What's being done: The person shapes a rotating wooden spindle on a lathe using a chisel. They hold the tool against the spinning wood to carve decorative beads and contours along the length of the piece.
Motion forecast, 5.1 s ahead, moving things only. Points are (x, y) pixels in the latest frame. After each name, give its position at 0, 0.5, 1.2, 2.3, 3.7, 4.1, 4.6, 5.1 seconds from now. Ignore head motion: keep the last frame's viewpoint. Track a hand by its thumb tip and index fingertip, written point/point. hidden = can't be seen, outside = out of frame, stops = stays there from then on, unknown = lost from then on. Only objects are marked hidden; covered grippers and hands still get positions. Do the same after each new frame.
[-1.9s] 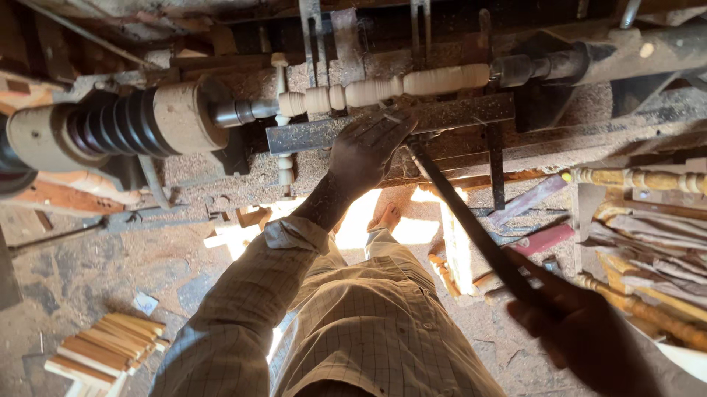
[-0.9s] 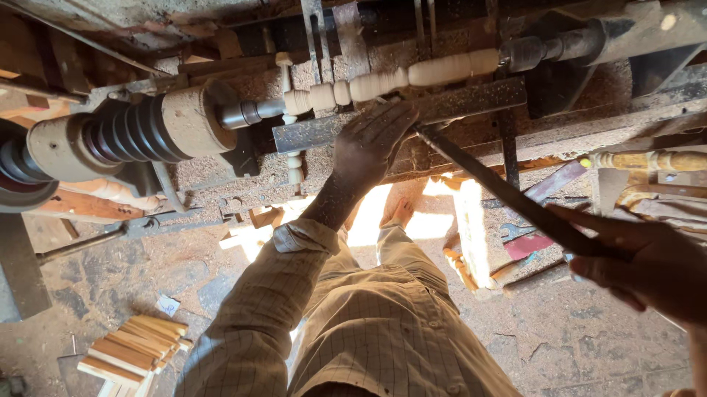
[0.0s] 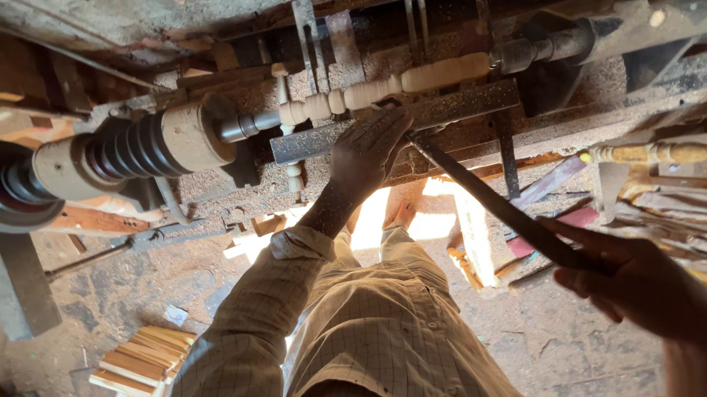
long dark-handled turning chisel: (488, 197) (425, 233) (492, 216) (517, 194) (497, 212) (541, 182) (519, 187) (466, 221)
left hand: (412, 143)/(411, 121) (400, 141)/(418, 121) (439, 149)/(453, 133) (452, 127)/(457, 113) (481, 134)/(500, 116) (493, 128)/(494, 111) (478, 128)/(479, 114) (472, 142)/(484, 121)
right hand: (554, 273)/(545, 230) (425, 333)/(455, 286) (537, 320)/(550, 280) (573, 271)/(579, 232) (494, 308)/(526, 280) (614, 268)/(614, 237) (581, 282)/(586, 251) (452, 319)/(484, 290)

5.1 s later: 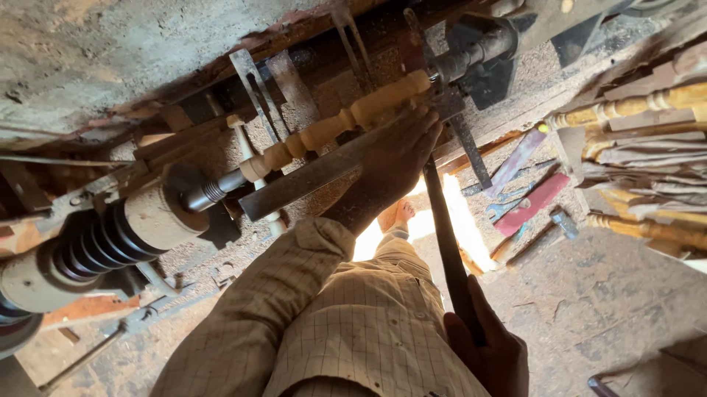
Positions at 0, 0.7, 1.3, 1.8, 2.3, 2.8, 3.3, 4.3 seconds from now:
long dark-handled turning chisel: (443, 224) (479, 181) (443, 218) (429, 233) (484, 202) (504, 159) (477, 208) (511, 173)
left hand: (429, 147)/(435, 126) (407, 141)/(415, 128) (405, 152)/(415, 135) (419, 146)/(426, 125) (429, 144)/(440, 125) (412, 131)/(415, 115) (421, 140)/(433, 118) (426, 128)/(435, 117)
right hand: (454, 322)/(477, 285) (571, 259)/(562, 217) (488, 322)/(501, 280) (428, 327)/(455, 293) (535, 308)/(549, 260) (589, 213)/(572, 174) (517, 302)/(531, 258) (600, 244)/(592, 202)

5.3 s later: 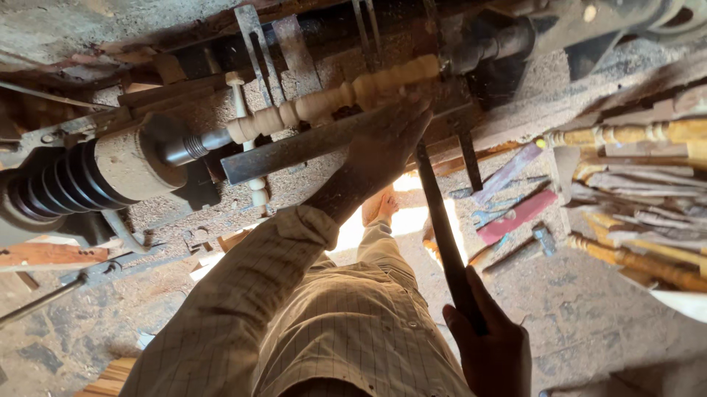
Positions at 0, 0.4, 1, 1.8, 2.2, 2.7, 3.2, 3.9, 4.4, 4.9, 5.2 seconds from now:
long dark-handled turning chisel: (440, 218) (442, 213) (480, 197) (469, 207) (502, 176) (468, 196) (450, 213) (473, 202) (474, 199) (452, 207) (480, 198)
left hand: (418, 129)/(430, 112) (423, 121)/(433, 106) (428, 119)/(440, 105) (431, 124)/(445, 109) (432, 114)/(443, 101) (426, 124)/(438, 107) (432, 126)/(452, 111) (429, 128)/(447, 112) (429, 127)/(447, 106) (437, 126)/(454, 103) (436, 135)/(452, 107)
right hand: (444, 311)/(472, 271) (448, 300)/(473, 254) (515, 280)/(528, 244) (485, 301)/(509, 257) (556, 252)/(555, 219) (502, 289)/(514, 248) (446, 304)/(476, 275) (494, 296)/(514, 255) (505, 289)/(523, 251) (451, 304)/(479, 264) (508, 294)/(527, 255)

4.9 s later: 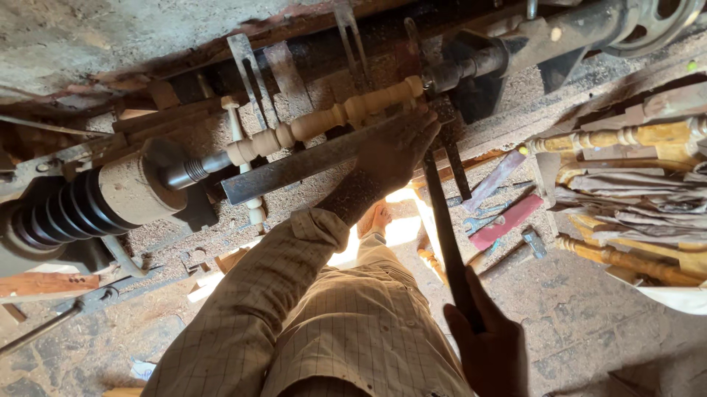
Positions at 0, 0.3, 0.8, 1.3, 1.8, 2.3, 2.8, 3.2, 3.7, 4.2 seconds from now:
long dark-handled turning chisel: (442, 216) (468, 206) (494, 166) (449, 216) (445, 218) (478, 180) (480, 158) (436, 212) (463, 185) (463, 188)
left hand: (423, 140)/(438, 119) (423, 149)/(436, 123) (426, 133)/(428, 117) (414, 149)/(427, 124) (422, 143)/(427, 128) (395, 135)/(403, 118) (396, 140)/(391, 119) (386, 152)/(398, 133) (387, 143)/(390, 127) (391, 146)/(392, 128)
right hand: (446, 310)/(471, 270) (500, 297)/(516, 259) (568, 221)/(558, 201) (473, 305)/(490, 268) (463, 315)/(484, 270) (546, 240)/(539, 200) (554, 203)/(537, 168) (482, 299)/(488, 251) (531, 245)/(514, 205) (531, 247)/(518, 204)

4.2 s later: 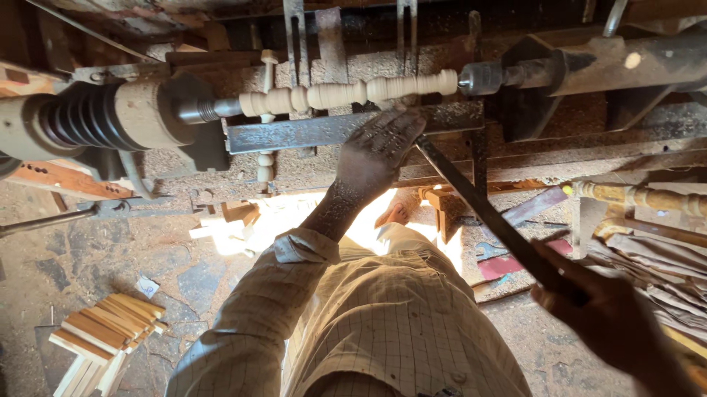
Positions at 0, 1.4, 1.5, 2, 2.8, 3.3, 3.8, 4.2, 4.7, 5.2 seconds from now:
long dark-handled turning chisel: (482, 207) (413, 235) (418, 234) (494, 211) (429, 229) (472, 227) (502, 211) (454, 234) (430, 235) (468, 238)
left hand: (419, 141)/(425, 123) (441, 140)/(450, 119) (441, 144)/(457, 126) (434, 130)/(449, 121) (452, 142)/(464, 127) (435, 146)/(453, 133) (426, 143)/(438, 125) (438, 155)/(456, 136) (459, 150)/(478, 130) (458, 160)/(481, 138)
right hand: (536, 291)/(539, 243) (373, 325)/(420, 300) (381, 321)/(427, 287) (541, 310)/(556, 273) (392, 318)/(436, 286) (490, 332)/(518, 292) (560, 300)/(560, 254) (454, 343)/(487, 308) (384, 317)/(430, 298) (446, 339)/(489, 308)

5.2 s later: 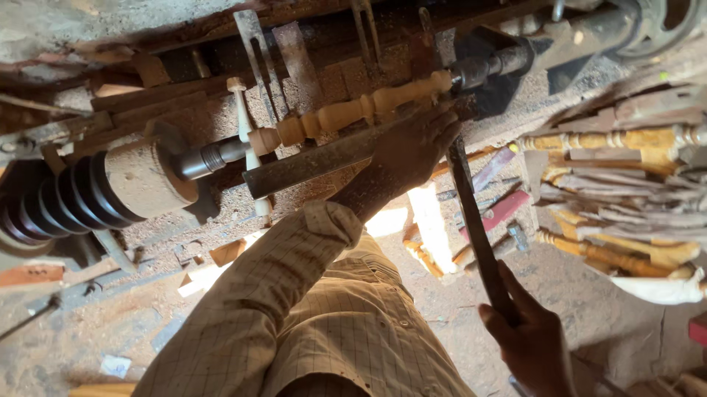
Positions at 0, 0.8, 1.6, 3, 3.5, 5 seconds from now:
long dark-handled turning chisel: (471, 214) (493, 170) (451, 213) (486, 177) (494, 166) (456, 219)
left hand: (441, 147)/(457, 123) (425, 133)/(431, 117) (420, 149)/(442, 127) (423, 140)/(435, 119) (412, 136)/(420, 112) (435, 150)/(451, 124)
right hand: (480, 306)/(503, 268) (556, 227)/(541, 191) (468, 313)/(487, 270) (559, 247)/(550, 207) (556, 219)/(539, 179) (461, 318)/(486, 278)

